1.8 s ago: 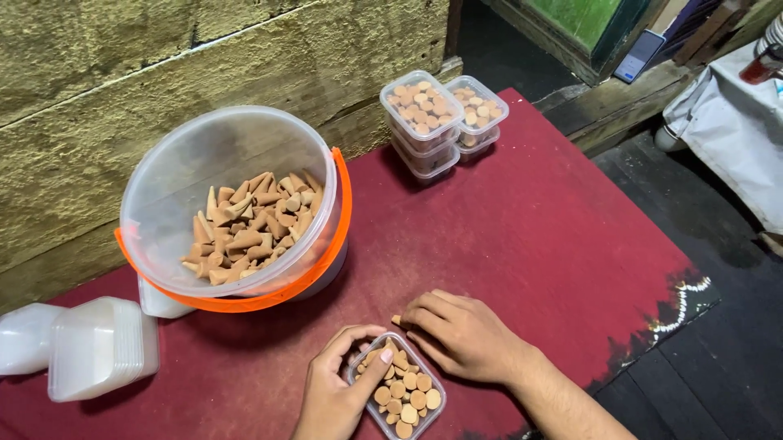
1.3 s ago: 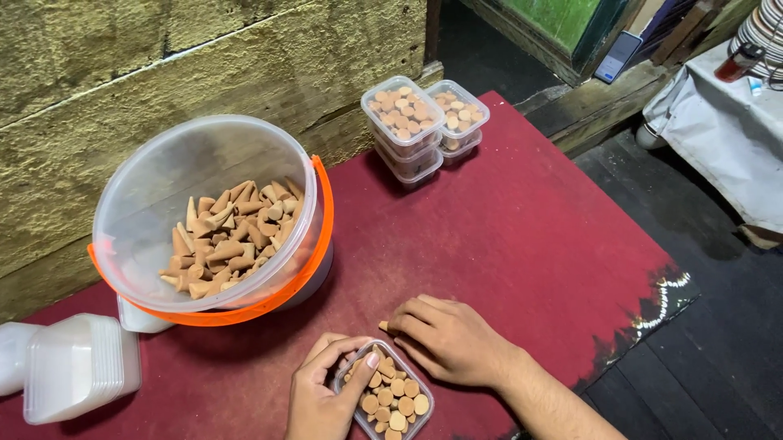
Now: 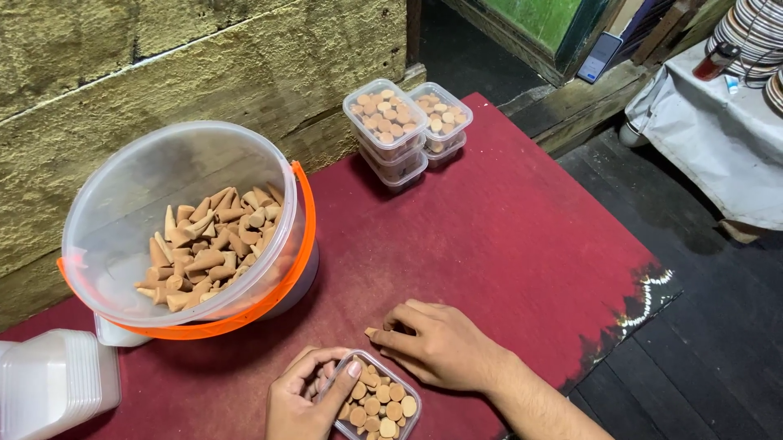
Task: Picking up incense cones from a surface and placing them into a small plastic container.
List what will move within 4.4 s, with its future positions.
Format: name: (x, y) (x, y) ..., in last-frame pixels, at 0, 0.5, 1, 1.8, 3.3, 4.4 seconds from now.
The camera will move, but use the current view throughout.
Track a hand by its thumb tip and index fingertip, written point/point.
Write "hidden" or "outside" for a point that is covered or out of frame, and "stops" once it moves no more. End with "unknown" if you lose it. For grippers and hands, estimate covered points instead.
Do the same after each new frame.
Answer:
left hand: (361, 366)/(357, 357) (370, 372)/(358, 361) (362, 364)/(356, 361) (359, 366)/(353, 360) (360, 366)/(349, 364) (336, 361)/(341, 374)
right hand: (383, 349)/(370, 333) (380, 349)/(372, 333) (381, 347)/(372, 333) (387, 343)/(372, 330) (386, 343)/(371, 331) (380, 404)/(364, 382)

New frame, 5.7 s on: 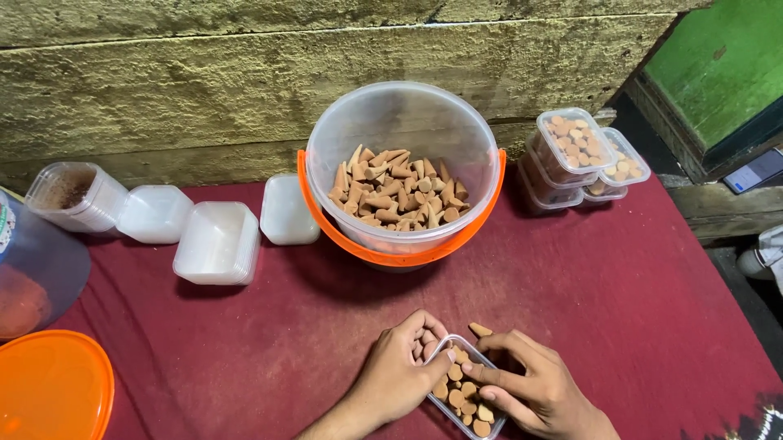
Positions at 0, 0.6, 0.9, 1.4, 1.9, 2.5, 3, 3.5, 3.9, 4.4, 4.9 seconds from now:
left hand: (452, 355)/(446, 349) (459, 344)/(458, 347) (466, 354)/(460, 349) (466, 356)/(459, 351) (464, 350)/(458, 348) (460, 348)/(455, 349) (462, 349)/(455, 349) (459, 349)/(455, 349) (461, 349)/(454, 349) (469, 362)/(458, 347) (458, 374)/(455, 348)
right hand: (485, 389)/(466, 367) (489, 350)/(479, 329) (479, 376)/(474, 351) (475, 374)/(473, 352) (477, 364)/(470, 354) (476, 366)/(469, 351) (474, 367)/(470, 351) (475, 368)/(469, 351) (472, 388)/(470, 350) stops

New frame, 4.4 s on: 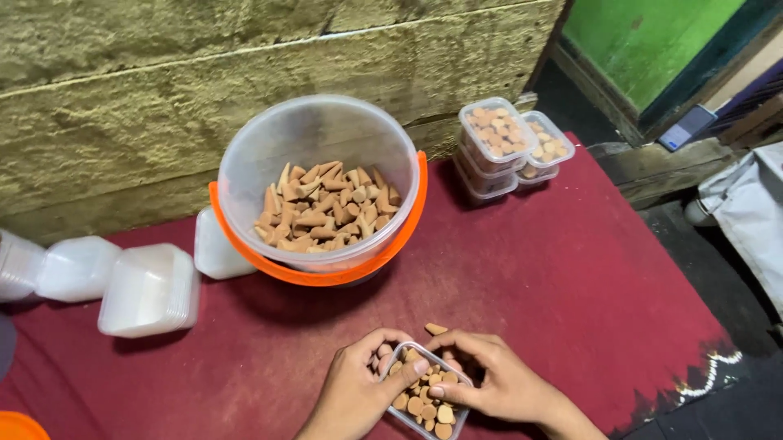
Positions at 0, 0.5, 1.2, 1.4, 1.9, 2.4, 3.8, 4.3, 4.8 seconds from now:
left hand: (426, 365)/(415, 351) (420, 378)/(414, 352) (431, 407)/(422, 349) (429, 412)/(423, 353) (409, 377)/(417, 353) (399, 375)/(415, 357) (411, 407)/(413, 350) (412, 401)/(409, 353) (409, 397)/(405, 356)
right hand: (430, 391)/(423, 353) (426, 395)/(419, 354) (438, 367)/(422, 350) (434, 373)/(421, 353) (430, 378)/(424, 362) (429, 383)/(425, 363) (432, 430)/(418, 366) (441, 416)/(429, 351) (448, 392)/(442, 364)

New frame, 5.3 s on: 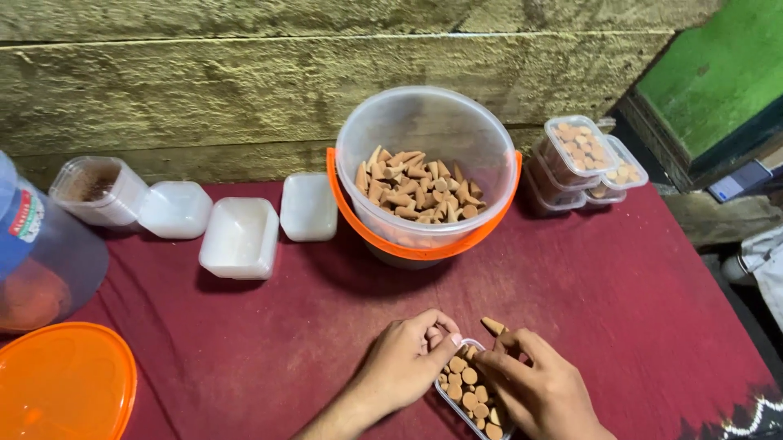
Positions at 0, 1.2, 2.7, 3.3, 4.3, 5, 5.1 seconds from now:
small clear plastic container of incense cones: (475, 390) (479, 382) (479, 382) (484, 353) (471, 332) (474, 332) (479, 327)
pale tan incense cone: hidden (443, 209) (488, 286) (492, 292) (487, 301) stops
left hand: (457, 339)/(456, 344) (447, 323)/(442, 331) (450, 356)/(443, 356) (471, 351)/(466, 313) (493, 385)/(464, 291) (495, 387)/(470, 298) (496, 368)/(470, 298)
right hand: (482, 372)/(478, 352) (448, 206)/(448, 206) (489, 289)/(484, 280) (493, 292)/(489, 281) (492, 307)/(493, 298) (487, 315)/(481, 312) (493, 312)/(487, 312)

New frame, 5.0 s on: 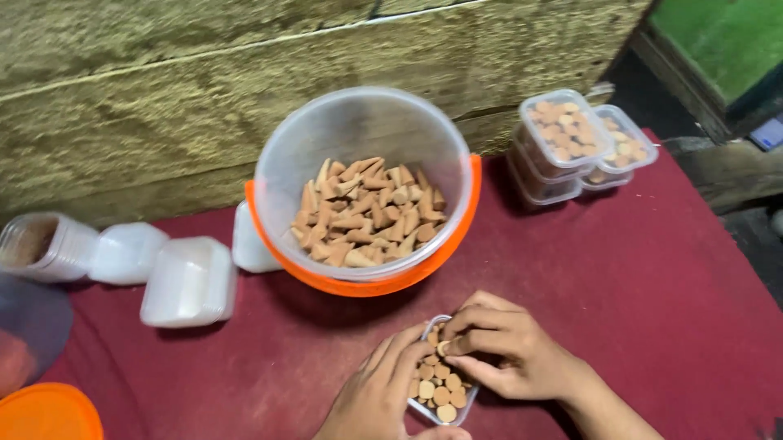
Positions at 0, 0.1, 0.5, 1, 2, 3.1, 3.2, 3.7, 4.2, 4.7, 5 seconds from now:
small clear plastic container of incense cones: (440, 373) (442, 370) (452, 375) (457, 373) (423, 359) (447, 366) (447, 366) (463, 370) stops
pale tan incense cone: (444, 348) (448, 349) (459, 357) hidden hidden (456, 351) (456, 351) (469, 333) (461, 344) (463, 349) (459, 350)
left hand: (467, 437)/(438, 328) (463, 420)/(438, 329) (424, 357)/(432, 343) (432, 350)/(435, 346) (410, 357)/(406, 351) (417, 349)/(428, 343) (419, 349)/(429, 343) (437, 352)/(443, 341) (436, 359)/(443, 339) (437, 347)/(444, 345) (432, 349)/(435, 345)
right hand: (446, 360)/(442, 354) (452, 358)/(448, 354) (459, 359)/(458, 356) (456, 361)/(457, 357) (460, 363)/(463, 357) (453, 363)/(457, 354) (454, 362)/(456, 354) (475, 342)/(469, 334) (466, 354)/(459, 347) (460, 365)/(464, 352) (456, 363)/(462, 353)

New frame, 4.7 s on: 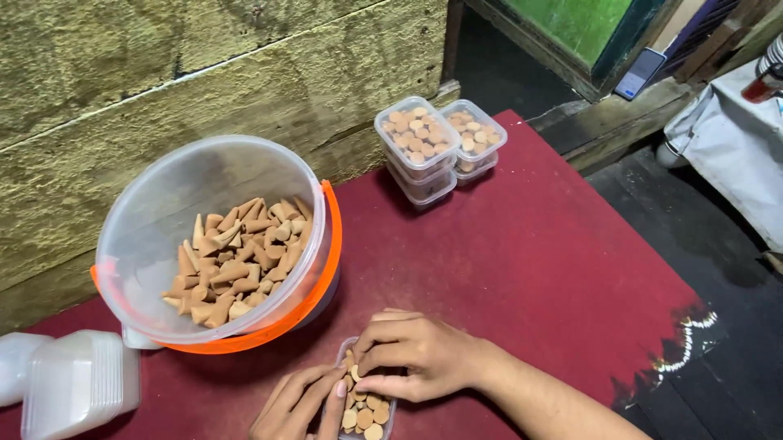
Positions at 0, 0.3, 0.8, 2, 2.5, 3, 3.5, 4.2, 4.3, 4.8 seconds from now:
pale tan incense cone: (356, 373) (355, 374) (354, 372) (365, 388) (360, 390) (360, 391) (361, 386) stops
left hand: (341, 376)/(350, 371) (341, 378)/(345, 372) (342, 378)/(346, 372) (356, 390)/(355, 366) (360, 389)/(354, 366) (362, 389)/(352, 365) stops
right hand: (355, 390)/(358, 376) (354, 389)/(360, 376) (356, 385)/(359, 376) (369, 395)/(370, 398) (360, 402)/(357, 393) (358, 407)/(373, 395) (364, 396)/(365, 392) (362, 407)/(386, 383) (362, 407)/(389, 384) (368, 394)/(364, 385)

